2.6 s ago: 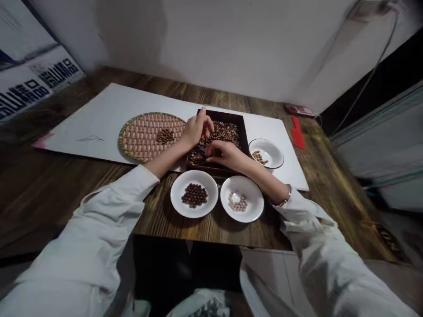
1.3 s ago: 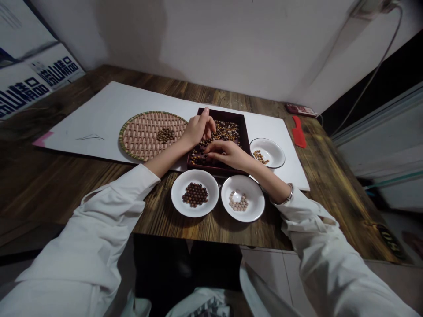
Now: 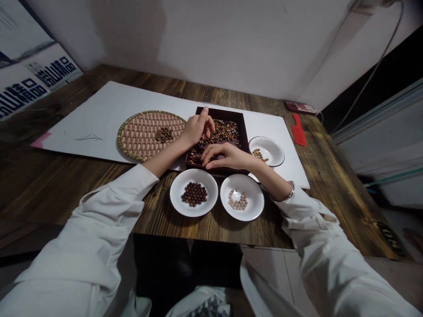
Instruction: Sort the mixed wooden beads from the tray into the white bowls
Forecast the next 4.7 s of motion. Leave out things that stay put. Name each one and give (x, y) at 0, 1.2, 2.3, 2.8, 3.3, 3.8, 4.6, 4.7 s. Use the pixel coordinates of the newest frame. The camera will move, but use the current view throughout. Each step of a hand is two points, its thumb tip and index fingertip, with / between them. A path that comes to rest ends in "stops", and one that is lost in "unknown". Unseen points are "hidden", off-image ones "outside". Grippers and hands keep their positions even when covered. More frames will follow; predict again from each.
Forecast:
right hand: (206, 170)/(204, 167) (207, 177)/(204, 174) (204, 168)/(202, 170) (201, 176)/(192, 177) (204, 181)/(191, 182) (212, 181)/(191, 183) (208, 181)/(198, 190) (209, 182)/(199, 190)

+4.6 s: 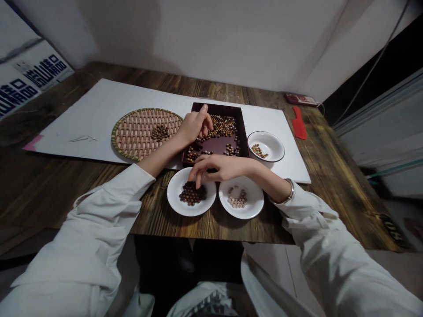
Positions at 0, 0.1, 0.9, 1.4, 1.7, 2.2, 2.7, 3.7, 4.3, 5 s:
right hand: (206, 179)/(196, 189) (207, 180)/(197, 189) (205, 179)/(196, 189) (199, 179)/(192, 183) (200, 178)/(194, 185) (199, 178)/(190, 183) (199, 175)/(191, 180) (199, 176)/(191, 181) (198, 166)/(192, 173) (199, 154)/(194, 156)

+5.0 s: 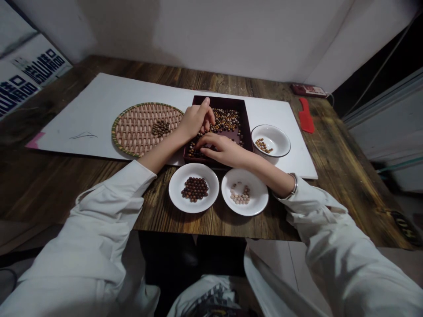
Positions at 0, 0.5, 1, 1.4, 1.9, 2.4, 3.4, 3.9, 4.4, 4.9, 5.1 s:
right hand: (201, 150)/(195, 151) (200, 153)/(194, 156) (195, 155)/(199, 162) (195, 153)/(200, 161) (193, 152)/(201, 162) (196, 153)/(200, 159) (200, 130)/(199, 151) (200, 144)/(198, 152) (204, 160)/(198, 154) stops

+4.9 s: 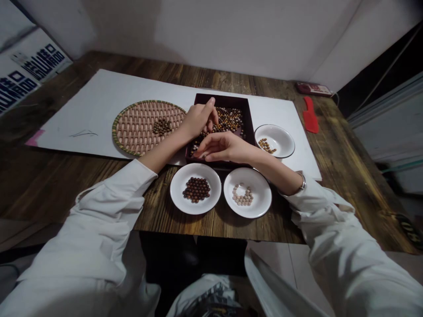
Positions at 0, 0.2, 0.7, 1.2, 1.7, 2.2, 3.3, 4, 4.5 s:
small brown wooden bead: (195, 156) (195, 156) (196, 156) (208, 133) (215, 124) (222, 118) (227, 118) (226, 117) (221, 116)
left hand: (216, 92)/(217, 124) (216, 91)/(217, 123) (218, 92)/(217, 124) (224, 102)/(211, 124) (226, 105)/(214, 124) (226, 109)/(214, 126) (226, 121)/(227, 120) (223, 119)/(223, 120) (218, 116)/(222, 117)
right hand: (205, 163)/(201, 153) (205, 162)/(201, 154) (204, 161)/(201, 153) (206, 137)/(211, 130) (212, 126)/(215, 119) (218, 119)/(220, 112) (222, 113)/(224, 114) (224, 115)/(222, 117) (223, 119)/(221, 119)

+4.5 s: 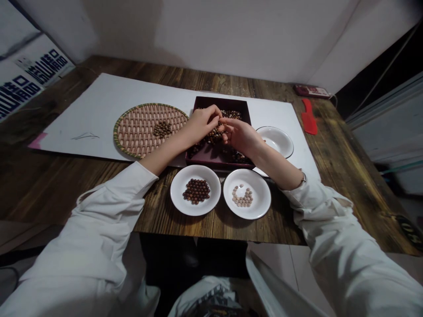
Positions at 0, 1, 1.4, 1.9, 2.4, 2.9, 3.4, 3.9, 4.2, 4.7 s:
left hand: (217, 118)/(221, 120) (209, 113)/(216, 115) (214, 109)/(220, 113) (206, 109)/(216, 112) (203, 107)/(216, 104) (196, 109)/(208, 100) (197, 107)/(205, 101) (194, 111)/(202, 100) (195, 110)/(207, 104) (197, 112)/(205, 98)
right hand: (222, 121)/(220, 121) (220, 124)/(217, 124) (218, 124)/(216, 125) (217, 125)/(216, 126) stops

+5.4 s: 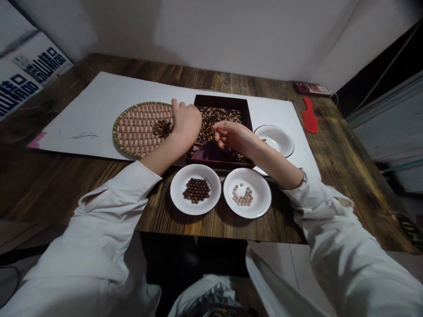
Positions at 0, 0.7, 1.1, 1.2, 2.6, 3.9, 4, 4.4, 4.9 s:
left hand: (204, 111)/(206, 108) (205, 112)/(206, 111) (201, 114)/(200, 114) (202, 114)/(199, 113) (204, 125)/(201, 120) (203, 122)/(202, 118) stops

